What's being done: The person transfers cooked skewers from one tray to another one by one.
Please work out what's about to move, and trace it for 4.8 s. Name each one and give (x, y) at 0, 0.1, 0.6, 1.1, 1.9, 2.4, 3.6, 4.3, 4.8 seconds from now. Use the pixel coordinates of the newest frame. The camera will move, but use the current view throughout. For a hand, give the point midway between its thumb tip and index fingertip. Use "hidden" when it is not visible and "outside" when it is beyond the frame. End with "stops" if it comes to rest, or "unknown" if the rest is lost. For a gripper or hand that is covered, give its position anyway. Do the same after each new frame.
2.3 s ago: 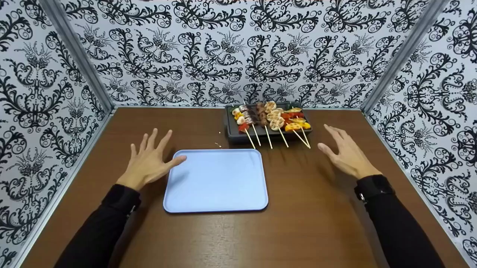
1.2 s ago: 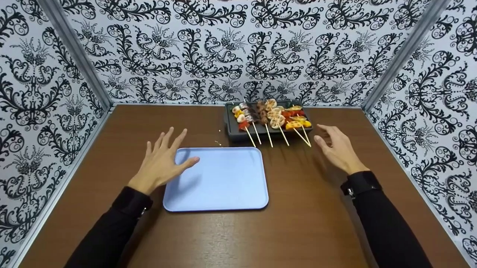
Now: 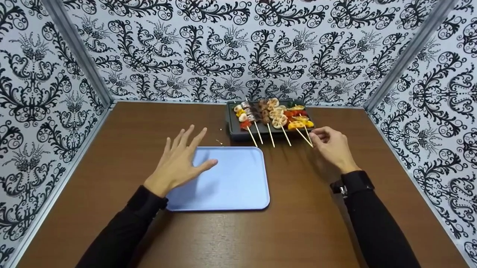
skewer with green, red and yellow peppers: (299, 113) (299, 113) (299, 113) (299, 113) (299, 113) (298, 113) (300, 110) (306, 103) (309, 99)

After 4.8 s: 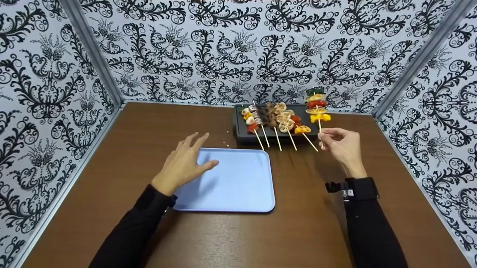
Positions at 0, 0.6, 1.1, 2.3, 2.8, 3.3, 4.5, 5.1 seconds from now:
skewer with green, red and yellow peppers: (317, 104) (313, 103) (302, 108) (255, 125) (234, 135) (218, 149) (193, 169) (191, 170)
left hand: (214, 149) (194, 149) (187, 153) (180, 165) stops
right hand: (321, 134) (315, 136) (306, 141) (266, 163) (247, 172) (232, 184) (199, 206) (191, 209)

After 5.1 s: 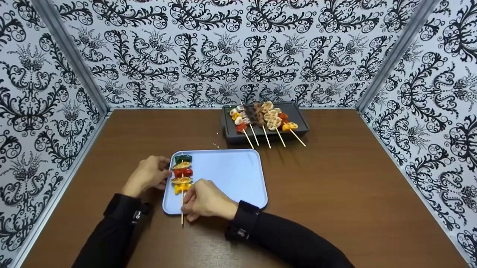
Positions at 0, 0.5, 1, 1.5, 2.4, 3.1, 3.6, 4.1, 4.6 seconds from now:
right hand: (184, 211) (188, 206) (200, 188) (216, 167) (256, 136) (286, 130) (292, 132) (294, 134) (297, 135)

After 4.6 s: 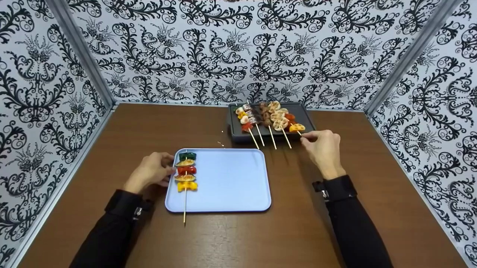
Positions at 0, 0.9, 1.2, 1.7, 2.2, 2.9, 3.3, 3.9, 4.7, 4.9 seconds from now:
skewer with lotus root and orange-red slices: (289, 118) (290, 119) (289, 119) (292, 119) (300, 115) (293, 112) (284, 113) (265, 118) (241, 132) (235, 135)
right hand: (304, 137) (301, 145) (299, 148) (301, 148) (305, 143) (298, 143) (289, 146) (272, 154) (251, 168) (246, 172)

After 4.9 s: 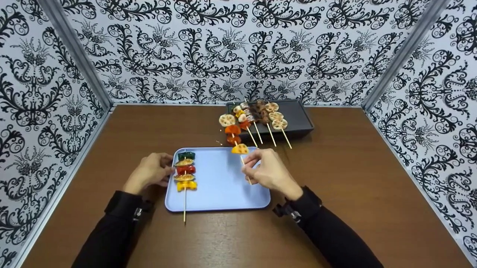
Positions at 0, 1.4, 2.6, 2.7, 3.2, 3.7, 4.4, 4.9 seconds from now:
skewer with lotus root and orange-red slices: (233, 133) (206, 164) (203, 166) stops
right hand: (245, 170) (217, 200) (204, 206) (204, 205) (206, 201) (214, 181) (227, 162) (243, 150)

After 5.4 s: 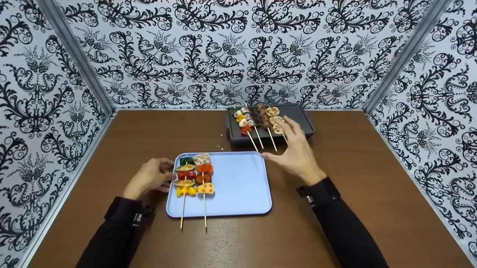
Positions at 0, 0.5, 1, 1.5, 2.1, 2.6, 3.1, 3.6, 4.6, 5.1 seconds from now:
right hand: (270, 139) (284, 136) (284, 138) (287, 137) (288, 138) (288, 142) (289, 142) (290, 142) (287, 146) (288, 145)

